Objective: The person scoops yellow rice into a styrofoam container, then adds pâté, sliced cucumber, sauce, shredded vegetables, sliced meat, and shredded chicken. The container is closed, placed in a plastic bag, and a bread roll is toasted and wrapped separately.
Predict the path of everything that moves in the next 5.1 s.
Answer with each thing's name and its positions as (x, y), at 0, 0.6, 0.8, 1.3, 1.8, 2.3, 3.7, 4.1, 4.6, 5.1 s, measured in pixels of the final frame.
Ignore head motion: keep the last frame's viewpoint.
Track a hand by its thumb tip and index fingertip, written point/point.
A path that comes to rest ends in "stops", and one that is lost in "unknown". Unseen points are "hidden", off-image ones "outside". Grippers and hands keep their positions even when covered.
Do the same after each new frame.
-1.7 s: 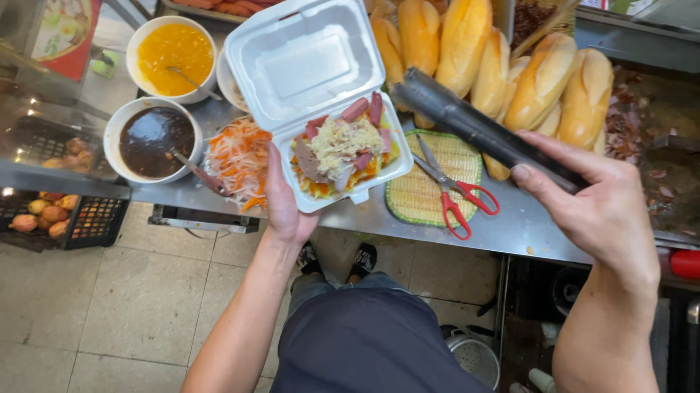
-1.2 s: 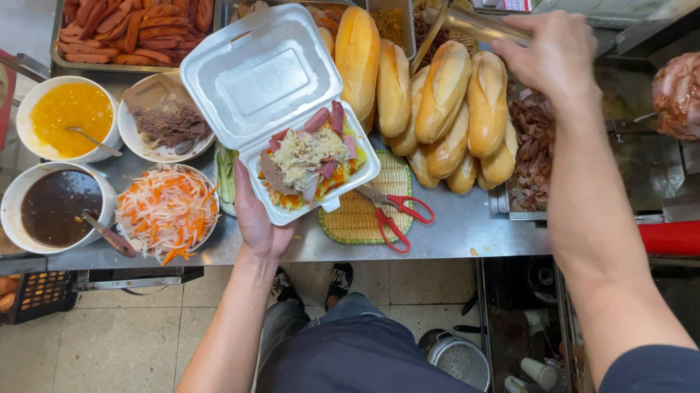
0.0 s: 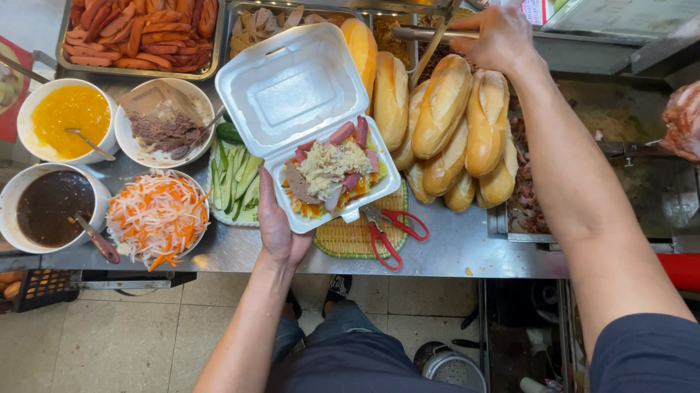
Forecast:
white styrofoam clamshell container: (314, 135) (336, 139) (335, 148) (283, 178) (185, 173) outside outside outside outside outside
metal tongs: (448, 34) (508, 74) (515, 152) (403, 238) (388, 201) (364, 199) stops
metal ladle with brown handle: (93, 235) (93, 235) (93, 235) (93, 235) (93, 235) hidden (54, 157) (82, 215) (68, 194) (126, 221)
left hand: (260, 169)/(299, 141) (283, 165)/(321, 143) (281, 172)/(321, 152) (227, 206)/(273, 184) (127, 219)/(173, 181) outside outside outside outside outside
right hand: (453, 44)/(457, 24) (521, 96)/(531, 74) (532, 189)/(541, 158) (416, 284)/(422, 244) (403, 233)/(410, 212) (259, 225)/(258, 203) (67, 144)/(68, 144) (75, 198)/(88, 211) (114, 196)/(122, 198) (213, 248)/(198, 220)

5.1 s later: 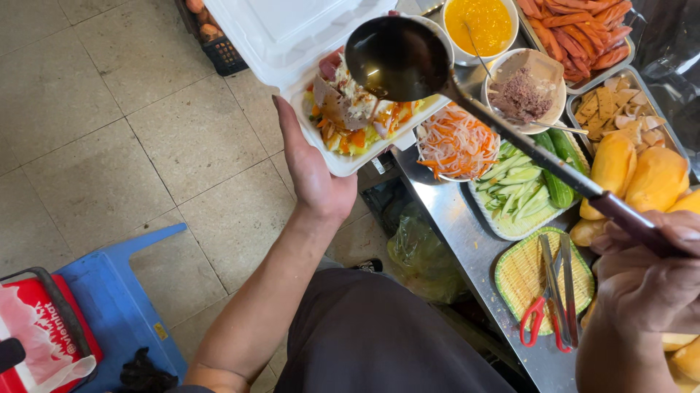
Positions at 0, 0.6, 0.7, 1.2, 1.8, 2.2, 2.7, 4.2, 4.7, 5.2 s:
white styrofoam clamshell container: (345, 60) (317, 80) (325, 85) (467, 146) (556, 265) (595, 279) (546, 284) (531, 282) stops
metal ladle with brown handle: (525, 147) (467, 82) (454, 86) stops
left hand: (277, 105)/(311, 70) (259, 121)/(294, 86) (263, 123)/(301, 91) (395, 127)/(445, 137) (546, 175)/(579, 222) (571, 250)/(587, 263) (530, 229)/(534, 236) outside outside (544, 67)/(580, 48)
right hand: (691, 271)/(658, 231) (515, 118)/(512, 108) (480, 118)/(482, 105) (556, 128)/(534, 114) (595, 279)/(590, 235) (640, 308)/(634, 277) (561, 302)/(576, 279) outside unknown

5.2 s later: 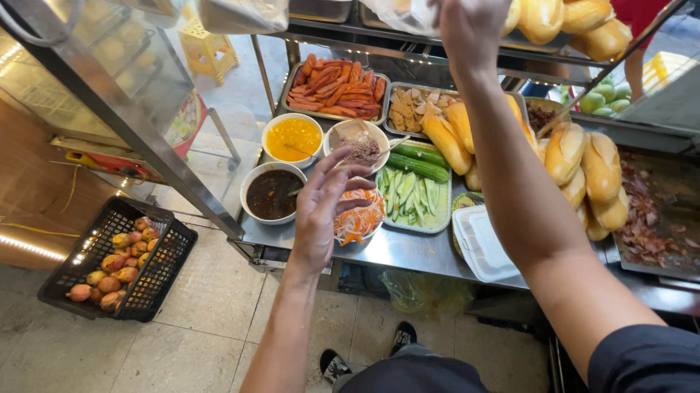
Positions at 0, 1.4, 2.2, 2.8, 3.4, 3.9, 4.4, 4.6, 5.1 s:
white styrofoam clamshell container: (485, 242) (485, 242) (485, 240) (481, 300) (473, 217) (477, 240) (481, 236) (503, 237) (503, 237)
clear plastic bag: (405, 13) (486, 284) (442, 290) (469, 273) (505, 242) (492, 243) (473, 238) (499, 236) (499, 236)
left hand: (342, 174)/(349, 146) (454, 269)/(439, 249) (420, 291)/(413, 285) (445, 289)/(444, 236) (535, 328)/(600, 326) (494, 258)/(472, 215) (497, 221)/(501, 174) (580, 232)/(588, 200) outside
right hand: outside/(446, 14) (497, 267)/(484, 262) (494, 240)/(501, 237) (504, 285)/(472, 281) (486, 237)/(463, 235) (478, 250)/(472, 249) (490, 246)/(480, 246) (568, 275)/(549, 264) outside

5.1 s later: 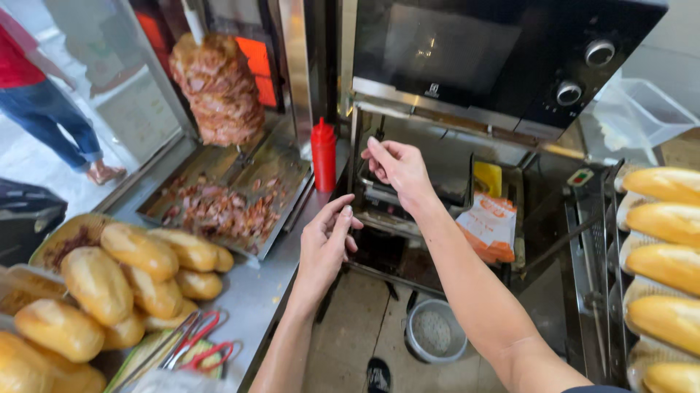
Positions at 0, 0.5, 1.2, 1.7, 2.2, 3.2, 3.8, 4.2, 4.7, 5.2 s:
clear plastic bag: (180, 383) (180, 383) (180, 383) (180, 383) (180, 383) outside outside stops
white plastic spoon: hidden hidden hidden hidden (369, 13) outside outside stops
orange and white paper sleeve: (489, 224) (489, 224) (489, 224) (489, 224) (489, 224) (489, 224) (489, 224) (486, 221) (490, 222) (426, 198)
left hand: (349, 212)/(352, 196) (402, 54)/(377, 29) (368, 18)/(359, 4) (379, 25)/(380, 20) (342, 90)/(346, 90) outside (364, 232)/(367, 217) (436, 214)/(432, 216) (442, 215)/(443, 210) (417, 201)/(414, 194)
right hand: (371, 141)/(363, 156) outside outside unknown

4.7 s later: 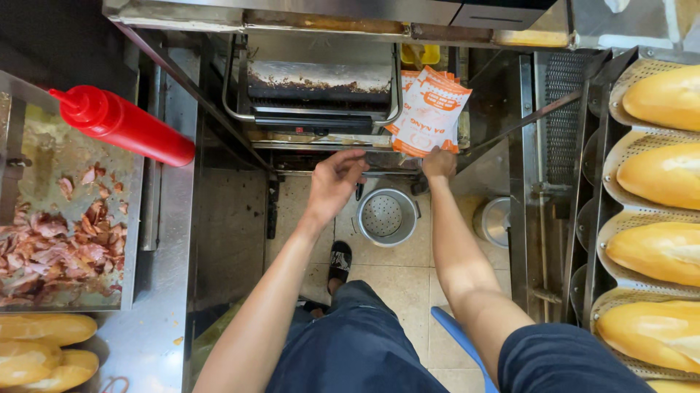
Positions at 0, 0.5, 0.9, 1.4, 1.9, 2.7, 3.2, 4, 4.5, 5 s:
metal tongs: outside outside outside outside outside outside (123, 266) (345, 169) (328, 120) (325, 106)
orange and white paper sleeve: (431, 112) (331, 155) (220, 303) outside outside outside outside (283, 145) (265, 58) (263, 57)
metal sandwich press lid: (319, 71) (319, 71) (319, 71) (319, 71) (319, 71) (319, 71) (319, 71) (318, 69) (316, 45) (312, 46)
left hand: (361, 165)/(362, 151) (315, 175)/(310, 161) (168, 308)/(192, 293) outside outside outside outside (277, 136)/(275, 124) (249, 67)/(229, 65) (244, 55)/(221, 51)
right hand: (434, 144)/(436, 149) (340, 150)/(334, 142) (184, 285)/(180, 276) outside outside outside (172, 309)/(171, 283) (364, 189)/(356, 192) (341, 144)/(337, 142) (332, 126)/(332, 119)

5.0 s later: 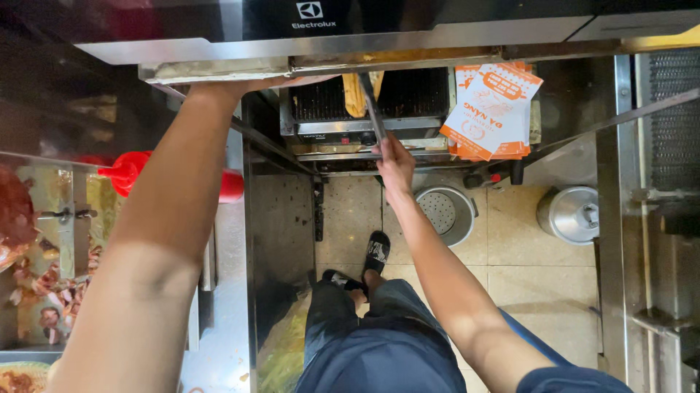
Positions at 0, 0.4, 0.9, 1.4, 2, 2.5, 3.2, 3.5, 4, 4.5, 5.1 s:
metal tongs: (375, 120) (464, 237) (437, 215) (458, 304) (359, 354) (201, 331) (148, 325) stops
orange and white paper sleeve: (306, 80) (325, 167) (328, 176) (243, 234) outside outside outside outside outside outside outside
toasted pressed bread roll: (362, 92) (415, 196) (374, 171) (368, 258) (255, 343) outside outside outside outside hidden hidden
metal sandwich press lid: (361, 60) (366, 94) (361, 88) (342, 119) stops
left hand: (287, 82)/(262, 80) (323, 160)/(308, 157) (325, 161)/(321, 167) (283, 242)/(282, 254) outside outside outside outside outside outside outside
right hand: (385, 143)/(384, 134) (489, 256)/(477, 244) (472, 241)/(460, 225) (507, 347)/(492, 315) (387, 388)/(371, 357) (228, 339)/(216, 326) outside outside outside outside outside

